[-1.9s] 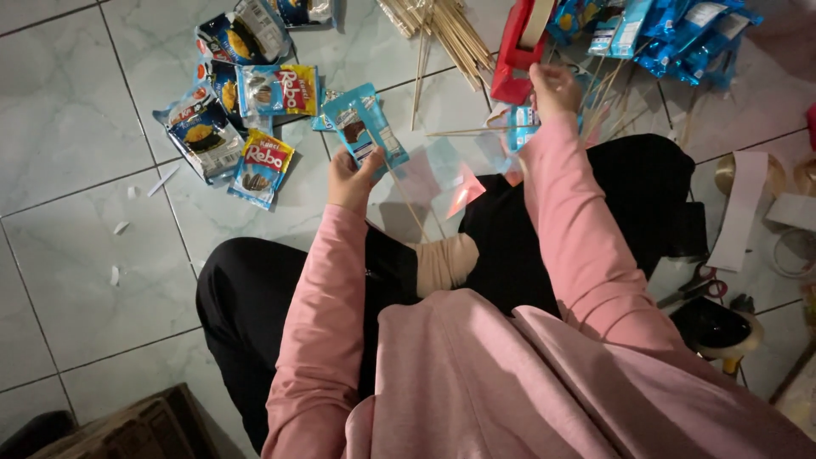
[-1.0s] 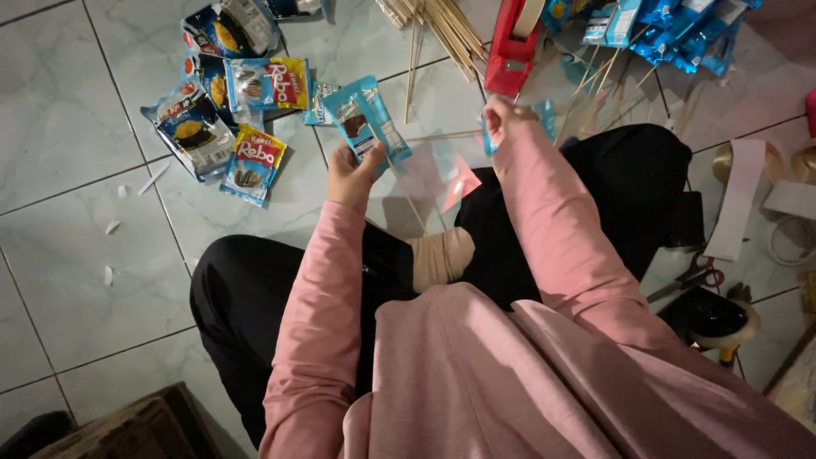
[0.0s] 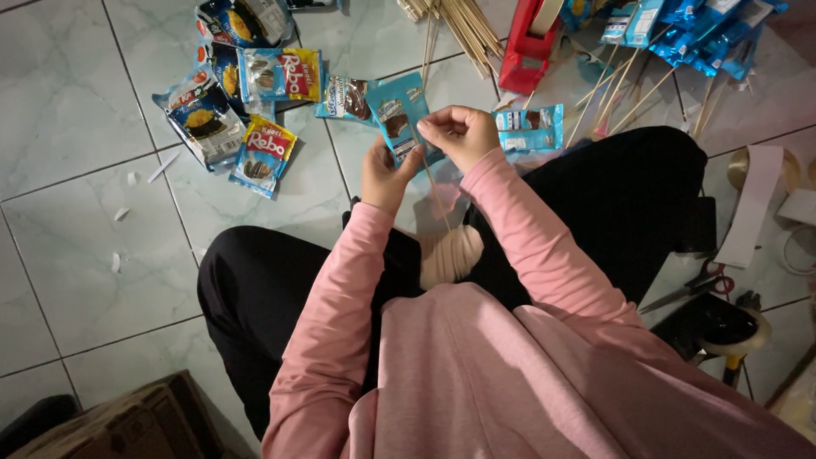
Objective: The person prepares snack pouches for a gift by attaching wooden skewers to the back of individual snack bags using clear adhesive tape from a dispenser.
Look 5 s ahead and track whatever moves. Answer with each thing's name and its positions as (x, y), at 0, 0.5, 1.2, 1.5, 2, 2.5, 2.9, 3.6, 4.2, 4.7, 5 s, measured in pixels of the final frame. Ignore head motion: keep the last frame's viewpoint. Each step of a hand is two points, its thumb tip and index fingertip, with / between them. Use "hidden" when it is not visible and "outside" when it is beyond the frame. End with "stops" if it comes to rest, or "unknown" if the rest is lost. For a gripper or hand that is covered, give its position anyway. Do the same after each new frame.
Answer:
light blue chocolate snack pouch: (402, 116) (423, 126) (390, 120) (387, 121) (387, 119) (409, 131) (402, 125) (552, 69) (609, 90) stops
wooden skewer: (435, 194) (449, 204) (427, 194) (426, 194) (426, 194) (429, 217) (432, 208) (492, 180) (549, 154) stops
left hand: (426, 142)/(412, 138) (439, 157)/(431, 149) (403, 144)/(395, 131) (399, 144)/(391, 131) (402, 142)/(393, 129) (423, 163)/(416, 144) (420, 156)/(412, 140) (383, 137)/(391, 131) (348, 140)/(334, 100) (363, 145)/(338, 121) (357, 150)/(341, 118)
right hand: (417, 126)/(423, 122) (426, 108)/(458, 94) (545, 60)/(548, 65) (539, 57)/(541, 59) (500, 97)/(510, 111) (417, 145)/(423, 138) (407, 147)/(417, 127) (543, 89)/(552, 84) (472, 83)/(466, 82) (447, 61)/(428, 42) (414, 58)/(431, 61)

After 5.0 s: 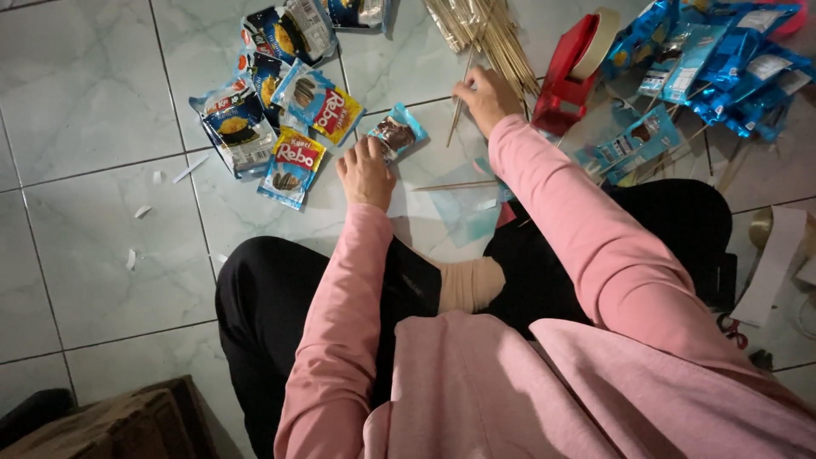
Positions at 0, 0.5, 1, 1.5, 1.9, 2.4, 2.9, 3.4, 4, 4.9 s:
light blue chocolate snack pouch: (395, 133) (408, 145) (415, 168) (435, 164) (462, 180) (415, 167) (424, 171) (439, 173) (427, 176) (444, 171)
light blue snack pouch on a skewer: (574, 206) (574, 206) (574, 206) (574, 206) (574, 206) (529, 183) (647, 134) (634, 180) stops
wooden skewer: hidden (440, 92) (442, 106) (443, 119) (497, 109) hidden hidden hidden (448, 219) (446, 222)
left hand: (384, 172)/(372, 140) (378, 163)/(373, 153) (391, 176)/(369, 170) (414, 156)/(398, 143) (450, 176)/(445, 176) (393, 159)/(395, 162) (401, 160)/(397, 157) (412, 152)/(413, 147) (416, 148)/(413, 148) (418, 161)/(415, 155)
right hand: (453, 91)/(469, 96) (448, 99)/(453, 96) (422, 169)/(404, 144) (423, 159)/(438, 154) (457, 126)/(466, 126) (495, 212)/(481, 198) (567, 177)/(566, 180) (519, 149)/(511, 149) (432, 196)/(429, 188) (579, 102)/(583, 104)

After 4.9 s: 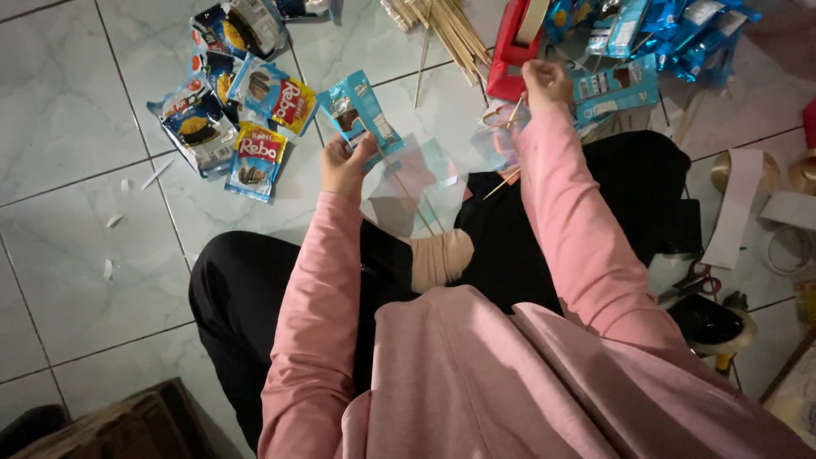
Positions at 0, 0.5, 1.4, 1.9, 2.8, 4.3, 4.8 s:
light blue chocolate snack pouch: (361, 117) (361, 121) (397, 118) (408, 119) (385, 120) (407, 131) (392, 121)
wooden skewer: (407, 194) (406, 195) (429, 193) (433, 192) (424, 195) (429, 212) (428, 195)
left hand: (371, 135)/(368, 131) (371, 137)/(368, 130) (413, 140)/(404, 137) (421, 150)/(412, 140) (398, 140)/(388, 123) (421, 161)/(412, 134) (401, 141)/(399, 131)
right hand: (526, 63)/(530, 66) (524, 78)/(523, 79) (407, 120)/(410, 121) (408, 119)/(445, 94) (526, 65)/(532, 68) (413, 149)/(420, 141) (401, 143)/(423, 104)

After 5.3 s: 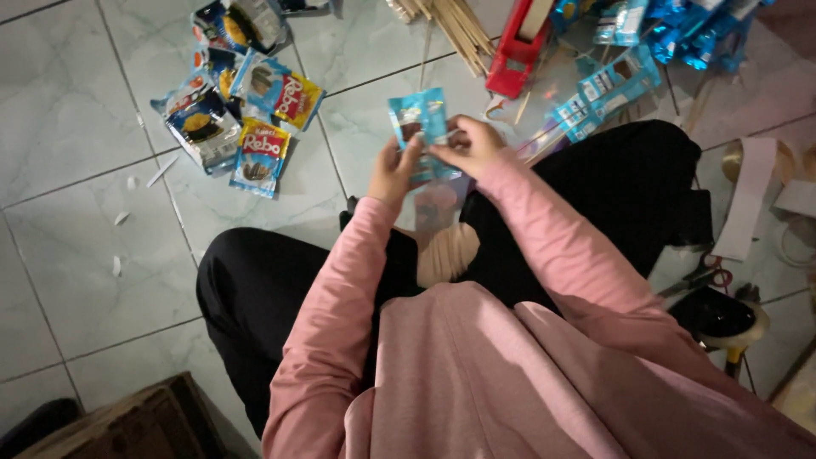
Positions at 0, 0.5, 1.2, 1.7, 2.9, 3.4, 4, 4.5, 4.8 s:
light blue chocolate snack pouch: (423, 133) (685, 28) (684, 35) stops
blue and yellow Rebo snack pouch: (277, 89) (277, 89) (276, 86) (295, 69) (371, 105) (370, 109) (374, 110) (392, 110) (395, 112)
wooden skewer: (441, 204) (616, 100) stops
wooden skewer: (426, 48) (426, 48) (418, 46) (360, 38) (418, 178) (415, 187) (413, 185) (425, 186) (427, 186)
left hand: (421, 136)/(420, 128) (308, 133)/(297, 123) (301, 119)/(287, 61) (299, 92)/(307, 91) (399, 126)/(386, 126) (391, 136)/(387, 129) (405, 131)/(391, 130) (416, 139)/(399, 134) (422, 141)/(403, 132)
right hand: (429, 148)/(438, 130) (684, 48)/(706, 38) (414, 27)/(426, 20) (383, 80)/(387, 74) (440, 144)/(445, 134) (531, 54)/(529, 63) (508, 88)/(511, 94) (406, 116)/(411, 114) (407, 119)/(411, 115)

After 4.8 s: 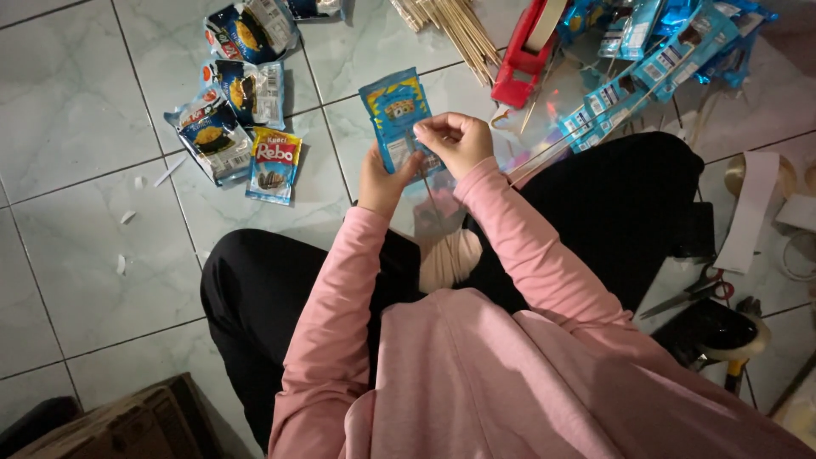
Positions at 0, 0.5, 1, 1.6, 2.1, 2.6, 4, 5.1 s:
blue and yellow Rebo snack pouch: (402, 122) (417, 131) (386, 124) (383, 116) (408, 123) (401, 125) (611, 31) (611, 31)
blue and yellow Rebo snack pouch: (273, 164) (273, 164) (273, 164) (273, 164) (273, 164) (273, 164) (280, 134) (423, 136)
wooden skewer: (431, 196) (439, 207) (421, 198) (412, 192) (422, 201) (425, 202) (575, 95) (575, 95)
wooden skewer: hidden hidden hidden hidden hidden hidden (458, 28) (436, 170)
left hand: (427, 151)/(409, 142) (433, 162)/(424, 152) (405, 149)/(392, 134) (406, 137)/(391, 133) (434, 161)/(414, 148) (414, 152)/(408, 143) (291, 153)/(287, 144) (435, 154)/(427, 146)
right hand: (413, 129)/(417, 125) (454, 98)/(481, 84) (535, 72)/(536, 75) (501, 102)/(503, 112) (411, 143)/(421, 133) (408, 148)/(424, 109) (460, 63)/(462, 54) (415, 103)/(430, 96)

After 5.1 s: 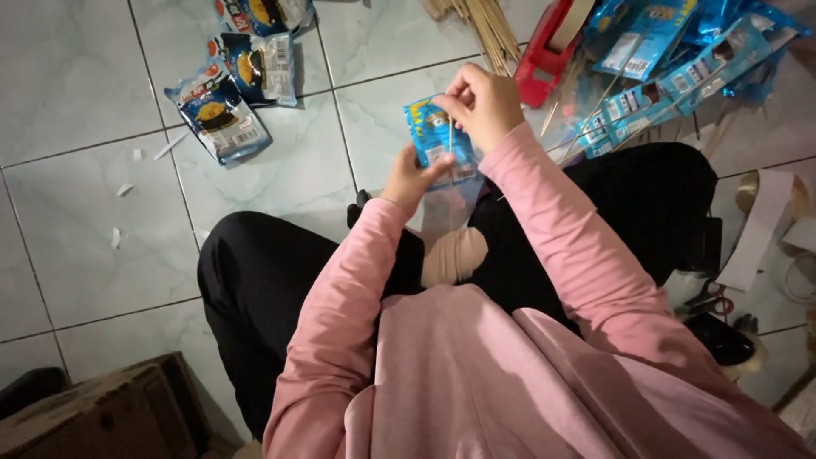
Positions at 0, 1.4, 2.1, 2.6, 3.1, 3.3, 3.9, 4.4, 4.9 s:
blue and yellow Rebo snack pouch: (440, 136) (443, 139) (392, 110) (391, 113) (393, 113) (397, 114) (400, 108) (409, 109) (408, 110)
wooden skewer: (451, 172) (496, 80) (434, 183) (433, 186) (434, 187) (435, 185) (437, 182) (445, 187) (447, 187)
left hand: (450, 154)/(442, 146) (434, 133)/(447, 151) (412, 124)/(406, 125) (413, 127)/(398, 119) (409, 131)/(399, 119) (411, 132)/(401, 120) (413, 130)/(402, 118) (433, 131)/(420, 128) (437, 132)/(426, 133)
right hand: (435, 101)/(451, 95) (464, 108)/(475, 110) (440, 191)/(431, 188) (436, 193)/(426, 193) (567, 78)/(569, 79) (552, 71)/(554, 74) (535, 94)/(528, 102) (430, 110)/(435, 109) (425, 115)/(430, 111)

